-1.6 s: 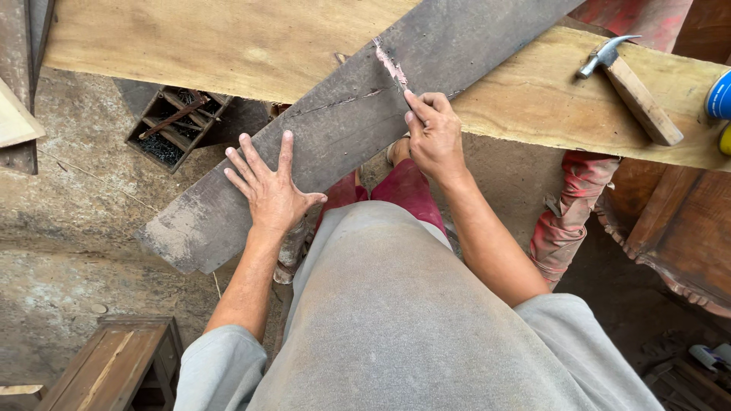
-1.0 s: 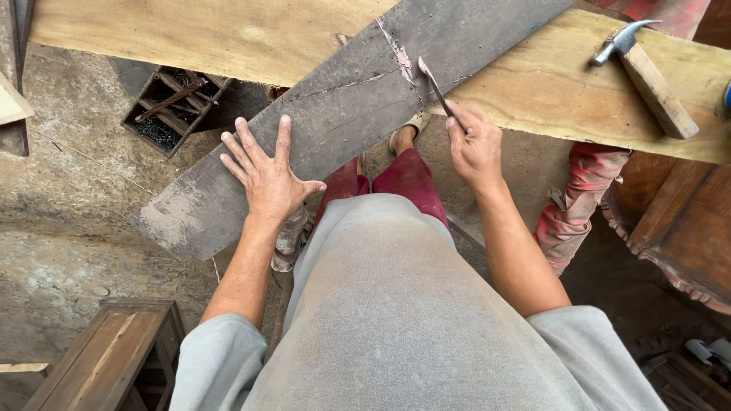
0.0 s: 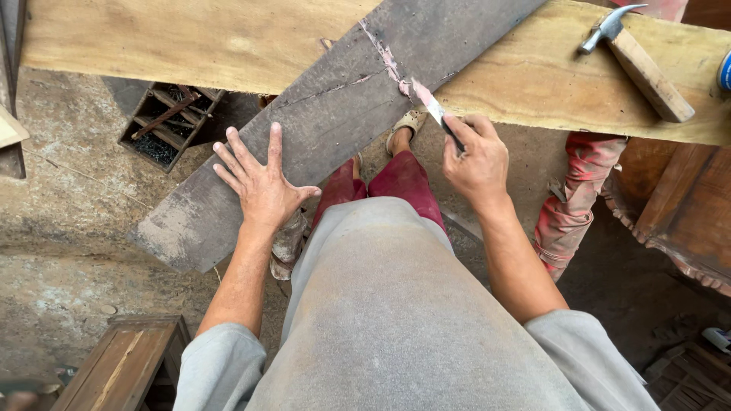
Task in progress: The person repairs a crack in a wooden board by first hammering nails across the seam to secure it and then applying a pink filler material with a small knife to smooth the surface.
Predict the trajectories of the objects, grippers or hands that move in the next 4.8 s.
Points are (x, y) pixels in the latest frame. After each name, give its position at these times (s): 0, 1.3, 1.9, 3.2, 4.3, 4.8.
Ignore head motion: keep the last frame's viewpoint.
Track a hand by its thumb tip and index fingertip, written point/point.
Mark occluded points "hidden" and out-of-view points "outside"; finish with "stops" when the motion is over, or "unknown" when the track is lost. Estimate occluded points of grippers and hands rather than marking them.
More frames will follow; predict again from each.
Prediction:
small putty knife with black handle: (437, 113) (421, 119) (452, 108) (430, 115) (468, 102) (462, 108)
right hand: (450, 137)/(448, 118) (436, 144)/(432, 130) (452, 133)/(461, 112) (453, 137)/(441, 124) (470, 127)/(480, 103) (470, 128)/(467, 109)

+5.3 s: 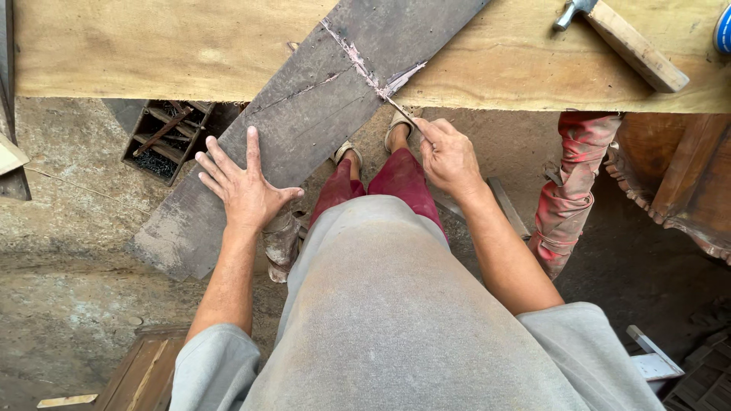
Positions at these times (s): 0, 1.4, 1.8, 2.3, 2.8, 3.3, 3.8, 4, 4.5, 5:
small putty knife with black handle: (404, 114) (453, 78) (431, 99) (432, 105) (404, 112) (400, 115) (403, 95) (416, 105) (405, 100) (388, 64)
left hand: (303, 194)/(251, 126) (298, 200)/(241, 133) (295, 200)/(236, 132) (295, 199)/(235, 131) (301, 201)/(246, 134) (304, 200)/(250, 135) stops
right hand: (426, 138)/(417, 120) (466, 107)/(467, 88) (440, 126)/(438, 101) (437, 130)/(432, 102) (424, 140)/(417, 116) (417, 139)/(409, 123) (440, 102)/(413, 96) (461, 104)/(428, 100) (440, 103)/(417, 93) (416, 64)/(404, 61)

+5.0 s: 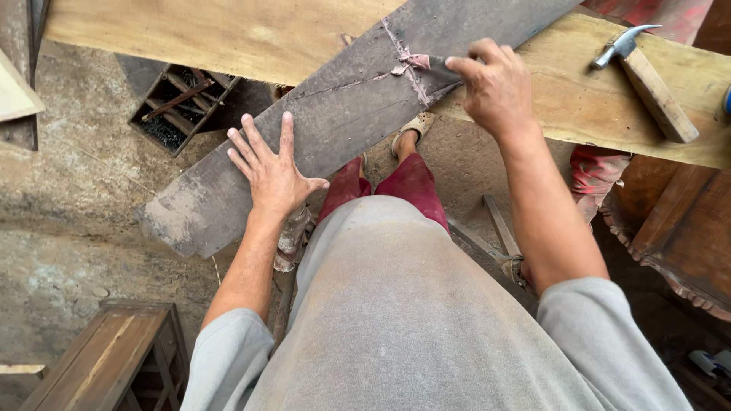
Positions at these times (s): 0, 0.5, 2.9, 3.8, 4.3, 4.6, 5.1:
small putty knife with black handle: (436, 64) (382, 107) (437, 74) (417, 121) (410, 121) (413, 117) (392, 108)
left hand: (328, 187)/(287, 113) (328, 185)/(288, 110) (269, 100)/(242, 25) (257, 138)/(244, 93) (261, 137)/(254, 86) (260, 149)/(250, 96) (228, 131)/(221, 118)
right hand: (464, 69)/(453, 64) (384, 137)/(383, 116) (434, 105)/(432, 82) (434, 147)/(429, 129) (424, 145)/(419, 126) (429, 143)/(425, 124) (409, 130)/(403, 113)

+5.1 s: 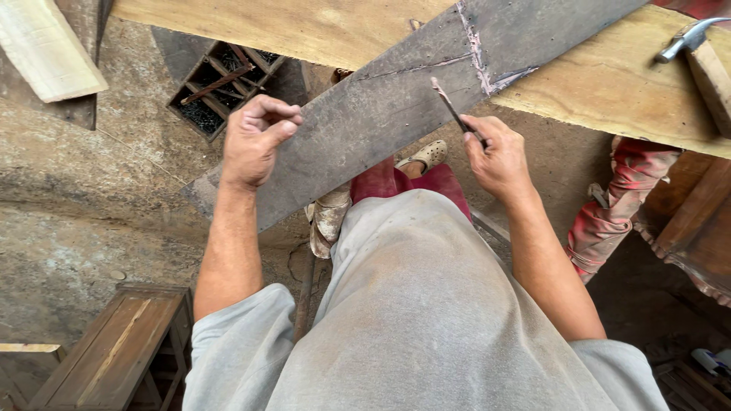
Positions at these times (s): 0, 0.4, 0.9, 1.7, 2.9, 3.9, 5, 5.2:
small putty knife with black handle: (452, 111) (414, 88) (418, 81) (409, 88) (445, 73) (403, 106) (381, 106) (373, 98)
left hand: (296, 126)/(291, 113) (276, 138)/(261, 115) (283, 160)/(267, 126) (282, 159)/(267, 123) (283, 161)/(267, 125) (283, 163)/(266, 125) (285, 165)/(271, 129) (285, 165)/(271, 128)
right hand: (468, 133)/(464, 116) (433, 107)/(427, 94) (442, 95)/(432, 81) (439, 86)/(424, 85) (474, 83)/(464, 75) (401, 141)/(406, 114) (404, 136)/(390, 116) (403, 124)/(382, 109)

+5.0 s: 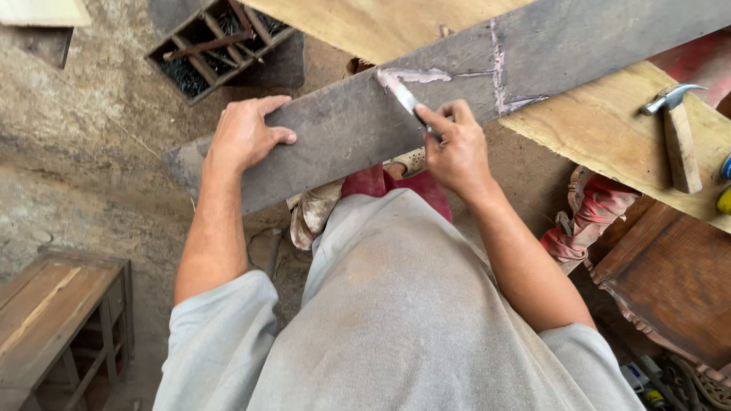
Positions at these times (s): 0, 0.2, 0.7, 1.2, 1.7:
small putty knife with black handle: (409, 102) (403, 92) (417, 96) (385, 111) (405, 108)
right hand: (425, 137)/(416, 113) (426, 125)/(410, 105) (439, 123)/(426, 107) (405, 138)/(394, 119) (427, 119)/(415, 102)

